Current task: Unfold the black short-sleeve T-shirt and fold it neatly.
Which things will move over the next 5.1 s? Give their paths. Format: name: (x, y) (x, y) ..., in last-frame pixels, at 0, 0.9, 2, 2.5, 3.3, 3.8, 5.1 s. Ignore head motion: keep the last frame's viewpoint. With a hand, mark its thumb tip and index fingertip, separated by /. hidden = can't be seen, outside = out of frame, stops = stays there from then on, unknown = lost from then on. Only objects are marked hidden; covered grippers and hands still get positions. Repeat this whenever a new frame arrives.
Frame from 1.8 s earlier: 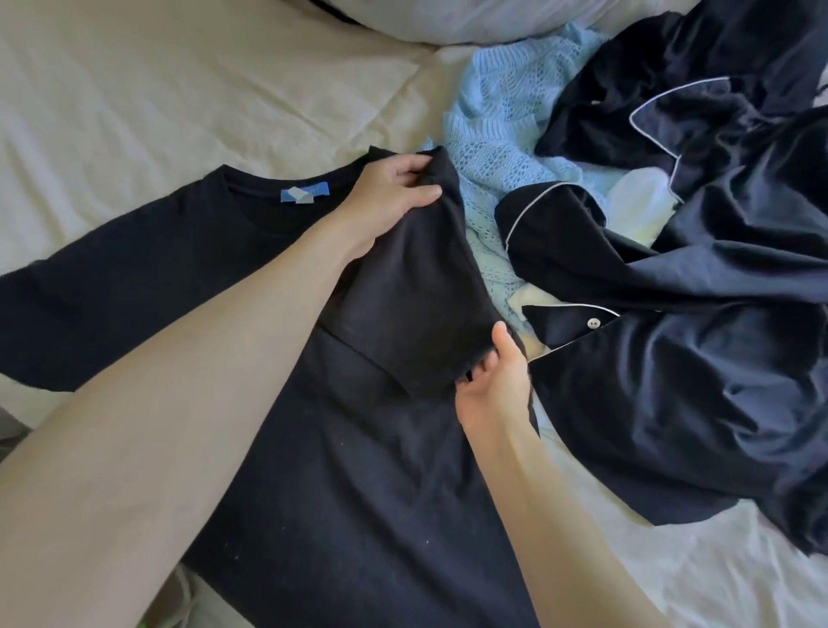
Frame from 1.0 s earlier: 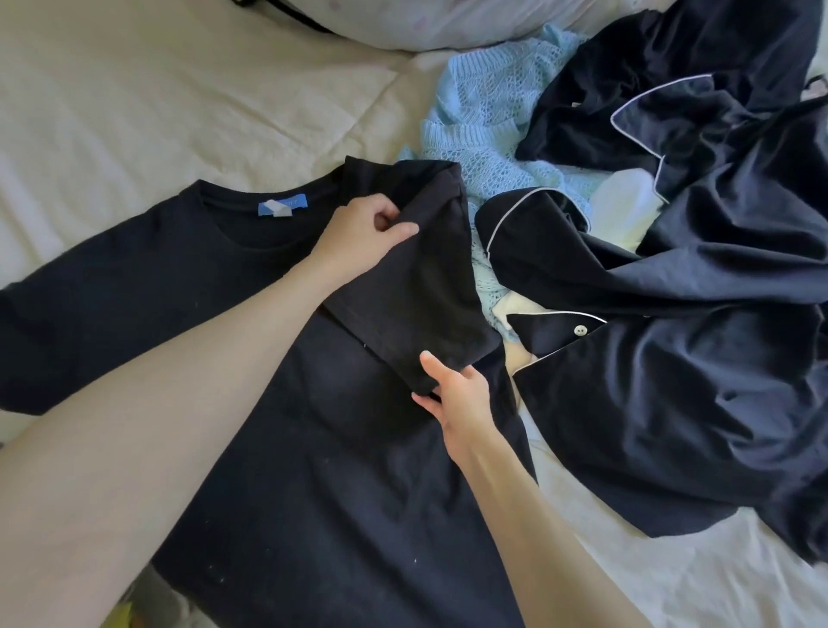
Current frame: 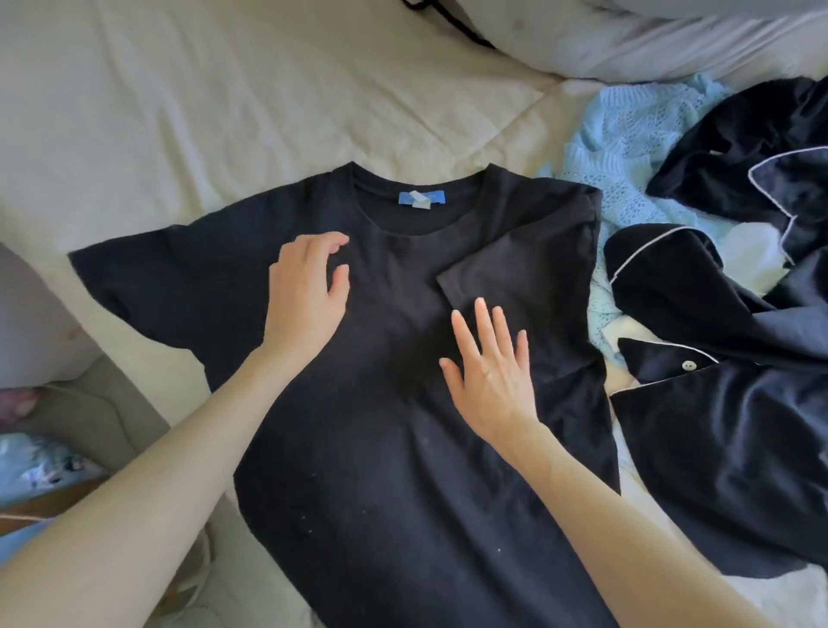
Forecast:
black butterfly-print T-shirt: (408, 408) (364, 426) (371, 406) (378, 399) (370, 411) (414, 409) (404, 535)
left hand: (340, 263)/(339, 235) (56, 246)/(62, 263) (248, 415)/(258, 395) (239, 366)/(235, 369) (220, 370)/(212, 375) (258, 426)/(252, 432) outside
right hand: (445, 356)/(457, 307) (286, 331)/(290, 306) (302, 263)/(322, 278) (249, 210)/(263, 210) (326, 298)/(334, 265) (348, 461)/(350, 407) outside

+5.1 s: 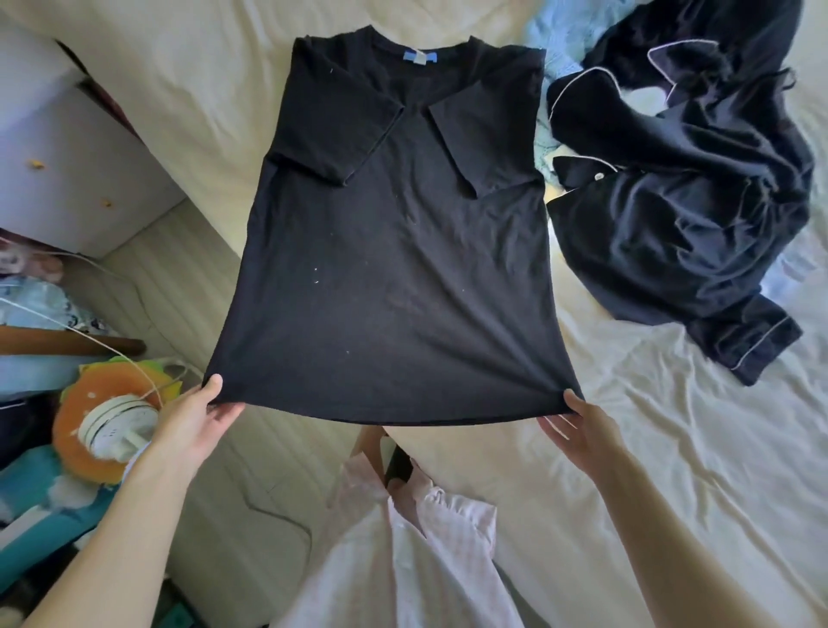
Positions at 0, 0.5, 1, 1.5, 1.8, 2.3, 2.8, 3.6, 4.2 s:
black butterfly-print T-shirt: (401, 240) (405, 141) (410, 92) (410, 109) (412, 111) (403, 157) (478, 130) (486, 179) (483, 257)
left hand: (215, 374)/(228, 370) (172, 140)/(173, 137) outside (259, 143)/(260, 159) (270, 158)/(275, 168) (243, 171)/(243, 182) (533, 188)/(530, 175) (400, 272)/(423, 248) (418, 321)/(425, 321)
right hand: (557, 395)/(554, 399) (632, 177)/(629, 180) (596, 11)/(590, 7) (538, 182)/(529, 206) (540, 181)/(532, 184) (531, 262)/(525, 264) (579, 221)/(552, 227) (543, 258)/(536, 271) (546, 333)/(549, 341)

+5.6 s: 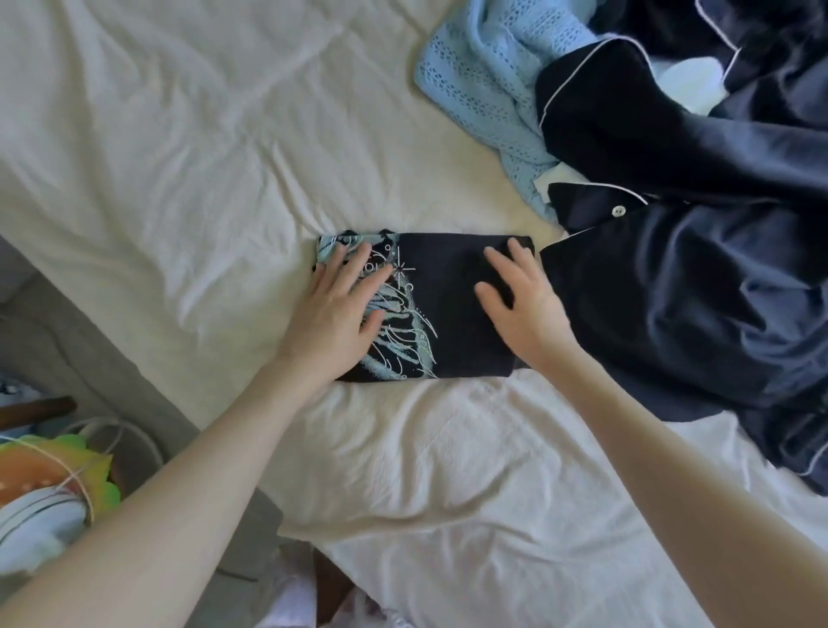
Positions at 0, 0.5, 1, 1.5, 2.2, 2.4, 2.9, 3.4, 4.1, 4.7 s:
black butterfly-print T-shirt: (424, 306) (431, 306) (427, 407) outside outside outside outside outside outside outside
left hand: (382, 302)/(384, 250) (332, 275)/(329, 278) (281, 349)/(274, 342) outside outside outside outside outside outside outside
right hand: (480, 280)/(492, 241) (525, 258)/(511, 290) (562, 405)/(549, 378) outside outside outside outside outside outside outside

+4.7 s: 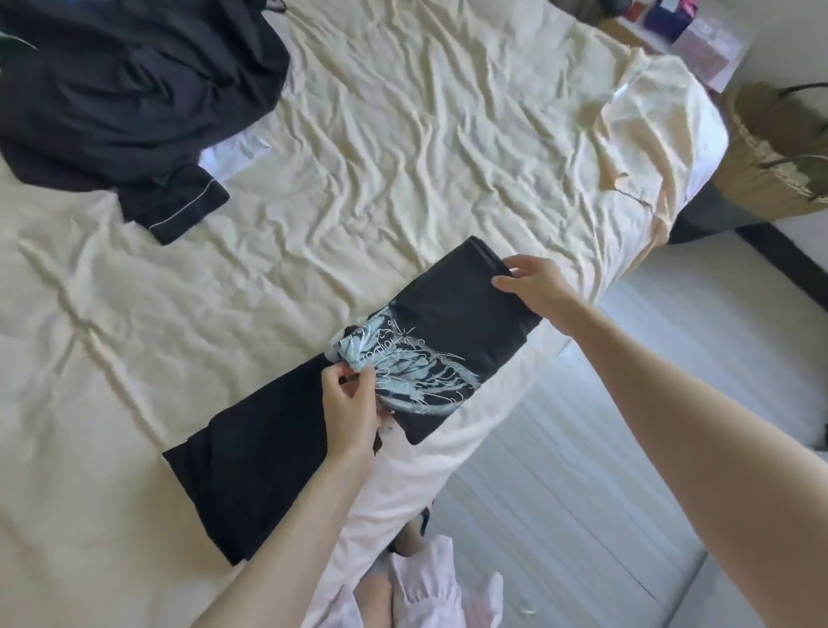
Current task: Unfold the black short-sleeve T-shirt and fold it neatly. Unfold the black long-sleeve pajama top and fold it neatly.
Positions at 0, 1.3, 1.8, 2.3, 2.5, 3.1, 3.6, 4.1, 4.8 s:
left hand: (370, 365)/(361, 365) (406, 552)/(415, 486) outside unknown
right hand: (494, 277)/(492, 267) (507, 565)/(531, 492) outside unknown

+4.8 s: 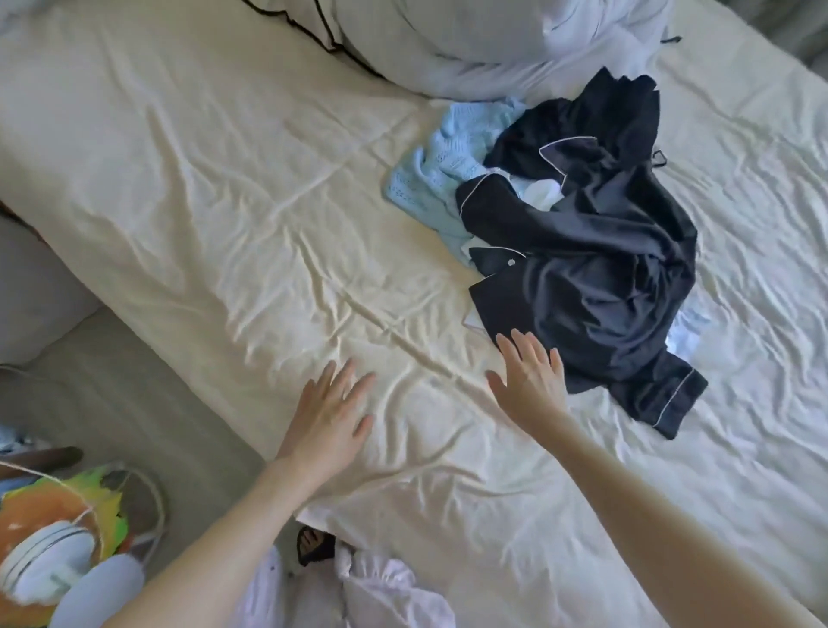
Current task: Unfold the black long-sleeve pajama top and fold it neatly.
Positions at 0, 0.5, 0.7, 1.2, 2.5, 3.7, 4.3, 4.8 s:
black pajama top with white piping: (595, 272) (585, 266) (584, 264) (576, 302) (563, 321) (577, 355) (573, 362) (594, 384)
left hand: (371, 404)/(371, 361) (394, 390)/(397, 361) (399, 359)/(400, 335) (464, 420)/(473, 425) (503, 457)/(505, 462) (546, 381)/(565, 379) (535, 336)/(557, 334) (614, 322)/(652, 240)
right hand: (488, 367)/(502, 329) (536, 310)/(530, 316) (505, 342)/(502, 355) (536, 389)/(535, 385) (554, 332)/(595, 317) (577, 327)/(567, 356) (584, 373)/(573, 370) (822, 194)/(792, 196)

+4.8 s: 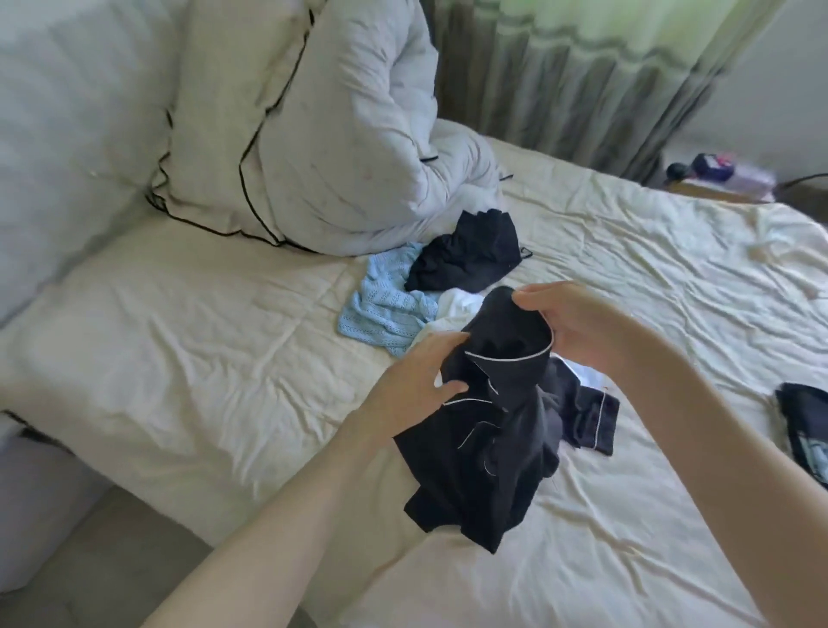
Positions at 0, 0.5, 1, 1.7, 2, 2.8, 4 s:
black pajama top with white piping: (492, 421) (368, 420) (73, 377) outside outside outside outside
left hand: (466, 380)/(469, 331) (301, 285)/(312, 282) outside outside outside outside outside
right hand: (511, 299)/(497, 305) (309, 55)/(271, 87) (278, 172)/(307, 178) (16, 70)/(79, 142) outside (60, 4)/outside outside

